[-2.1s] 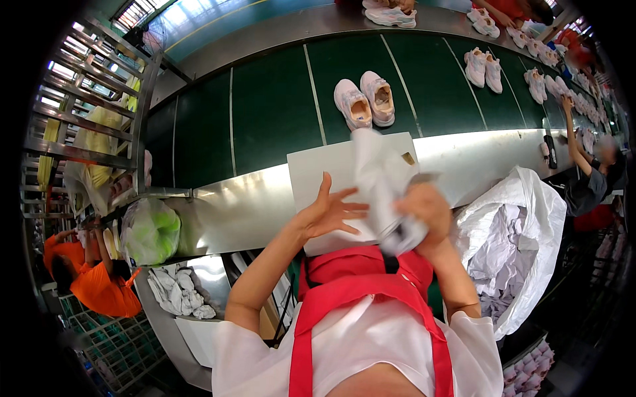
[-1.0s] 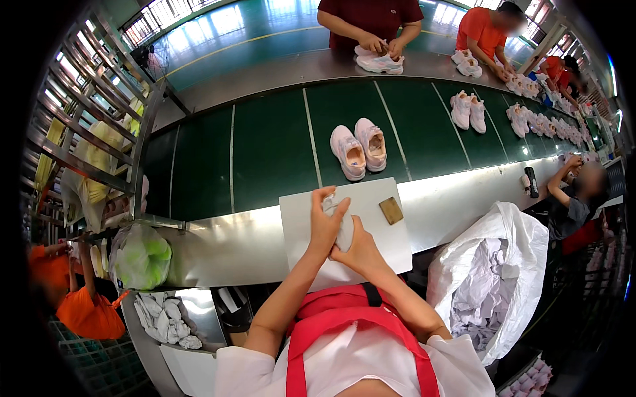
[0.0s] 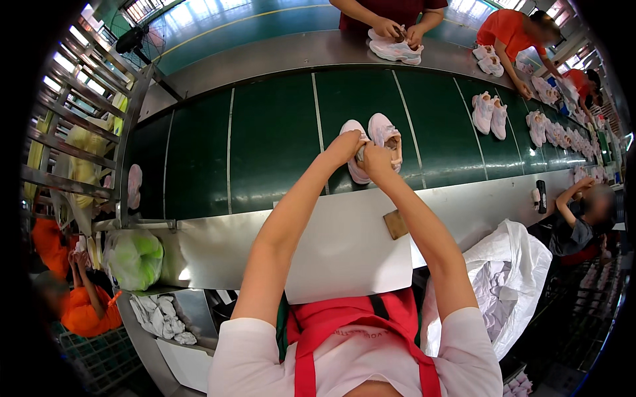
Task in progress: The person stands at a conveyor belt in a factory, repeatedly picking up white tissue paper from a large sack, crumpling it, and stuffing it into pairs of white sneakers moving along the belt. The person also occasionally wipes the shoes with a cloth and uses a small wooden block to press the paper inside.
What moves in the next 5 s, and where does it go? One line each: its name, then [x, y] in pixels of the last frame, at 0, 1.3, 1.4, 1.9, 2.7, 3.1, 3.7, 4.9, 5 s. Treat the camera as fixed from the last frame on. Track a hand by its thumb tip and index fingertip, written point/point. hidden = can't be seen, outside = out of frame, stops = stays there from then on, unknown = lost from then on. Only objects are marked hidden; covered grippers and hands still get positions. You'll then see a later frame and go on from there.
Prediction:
small brown block: [396, 224] [391, 223] [395, 221] [386, 215] [391, 221] stops
white tissue paper sheet: [348, 243] [348, 243] [348, 243] [338, 244] [336, 260] [340, 265] [340, 265] [379, 301] [372, 293]
crumpled pale lilac paper: hidden hidden hidden hidden [479, 294] [476, 290] [475, 294] [397, 274] [305, 249]
left hand: [364, 142]/[361, 139] [369, 336]/[356, 339] outside [367, 230]/[371, 226] [348, 235]/[350, 232] [356, 242]/[359, 239] [355, 243]/[358, 240] [389, 285]/[392, 275] [375, 268]/[375, 258]
right hand: [358, 159]/[369, 150] [399, 222]/[409, 206] [400, 229]/[410, 214] [388, 222]/[392, 215] [442, 259]/[454, 252] [462, 297]/[472, 295] [468, 306]/[473, 306] [398, 292]/[397, 276] [415, 272]/[414, 248]

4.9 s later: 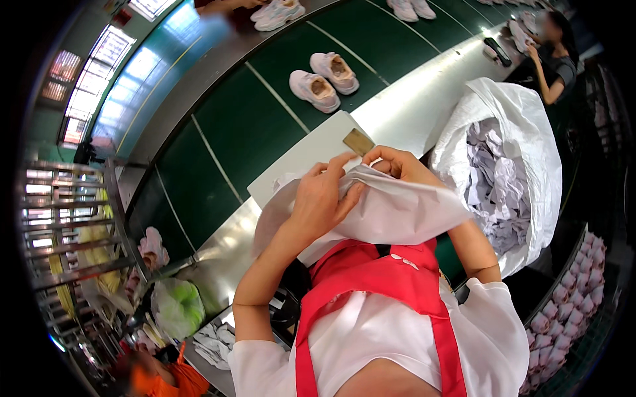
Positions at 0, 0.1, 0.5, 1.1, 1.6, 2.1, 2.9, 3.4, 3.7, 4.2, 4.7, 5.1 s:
small brown block: [359, 142] [359, 142] [359, 142] [359, 142] [359, 142] [359, 142] [359, 142] [359, 142] [359, 141] [345, 143] [338, 166] [354, 149]
white tissue paper sheet: [363, 206] [349, 202] [299, 213] [321, 204] [294, 234] [279, 210] [244, 250] [213, 233] [200, 272] [199, 294] [199, 294] hidden
crumpled pale lilac paper: [356, 167] [255, 186] hidden hidden hidden hidden hidden hidden hidden hidden hidden hidden
white tissue paper sheet: [303, 159] [303, 159] [303, 159] [303, 159] [303, 159] [303, 159] [303, 159] [303, 159] [303, 159] [303, 159] [319, 201] [327, 206]
left hand: [357, 184]/[352, 171] [333, 173]/[324, 163] [309, 193]/[283, 151] [343, 225]/[314, 177] [284, 188]/[310, 188] [288, 202]/[272, 193] [213, 218]/[232, 224] [238, 234]/[223, 237] [209, 278]/[198, 281] [191, 253]/[182, 250] [325, 172]/[329, 159] [318, 179]/[317, 178]
right hand: [371, 185]/[363, 172] [378, 159]/[365, 138] [308, 223]/[308, 151] [312, 190]/[310, 178] [320, 260]/[299, 262] [297, 210]/[286, 177] [275, 250]/[269, 229] [297, 211]/[286, 191] [369, 156]/[373, 137] [347, 152]/[350, 136] [337, 173]/[338, 165] [360, 149]/[366, 134]

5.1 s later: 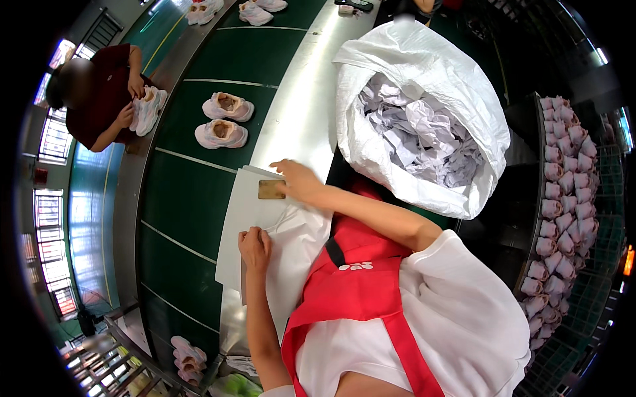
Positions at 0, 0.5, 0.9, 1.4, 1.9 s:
white tissue paper sheet: [286, 248] [287, 254] [323, 272] [300, 277] [283, 313]
crumpled pale lilac paper: [425, 119] [426, 116] [299, 210] [263, 223] [285, 247]
crumpled pale lilac paper: hidden hidden hidden [416, 114] [414, 87]
left hand: [263, 233]/[262, 233] [250, 248]/[251, 239] [289, 239]/[292, 227] [252, 247]/[246, 240] [267, 282]/[268, 268]
right hand: [278, 185]/[275, 168] [444, 108]/[441, 102] [311, 215]/[300, 204] [431, 117]/[431, 101] [443, 86]/[448, 83]

